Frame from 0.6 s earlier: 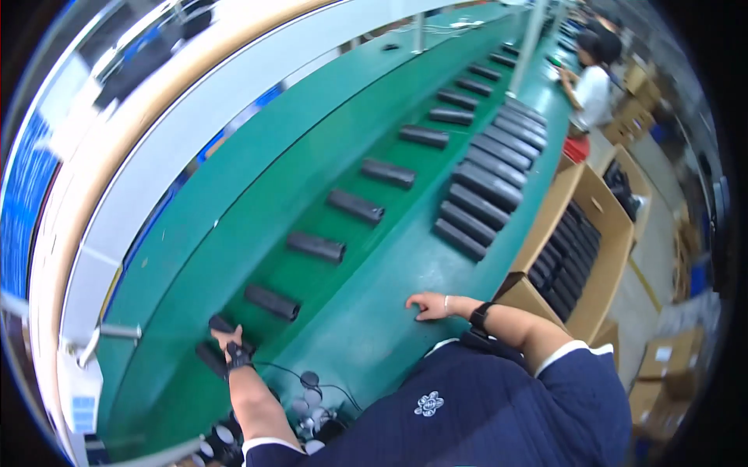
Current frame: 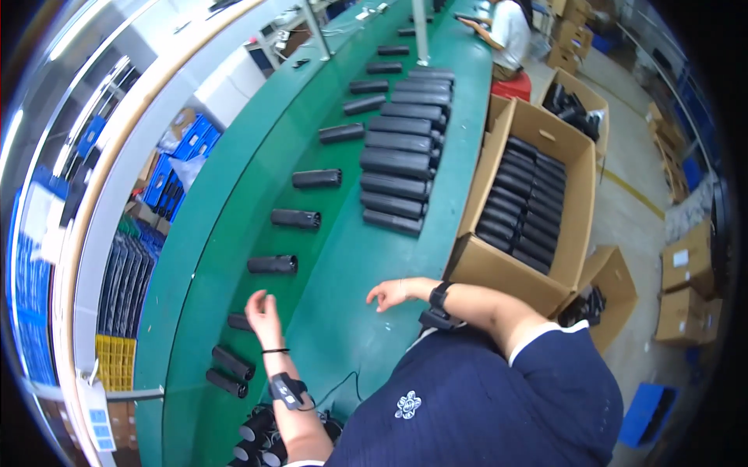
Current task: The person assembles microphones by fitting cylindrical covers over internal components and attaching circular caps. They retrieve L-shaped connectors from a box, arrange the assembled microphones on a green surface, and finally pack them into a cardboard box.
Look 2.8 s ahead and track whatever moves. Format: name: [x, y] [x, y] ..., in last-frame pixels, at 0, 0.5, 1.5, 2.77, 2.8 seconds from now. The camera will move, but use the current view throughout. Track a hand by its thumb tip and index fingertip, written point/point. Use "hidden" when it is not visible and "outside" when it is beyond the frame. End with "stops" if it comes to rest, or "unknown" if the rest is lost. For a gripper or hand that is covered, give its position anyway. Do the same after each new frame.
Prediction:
bunch of black microphone bodies: [535, 244] [535, 244] [524, 264] stops
left hand: [270, 298]/[263, 294] [467, 252]/[467, 253] [546, 224]/[543, 217] [547, 243]/[550, 229] [547, 242]/[550, 228]
right hand: [382, 311]/[370, 302] [588, 256]/[580, 244] [525, 292]/[529, 299] [524, 285]/[526, 295] [524, 285]/[526, 295]

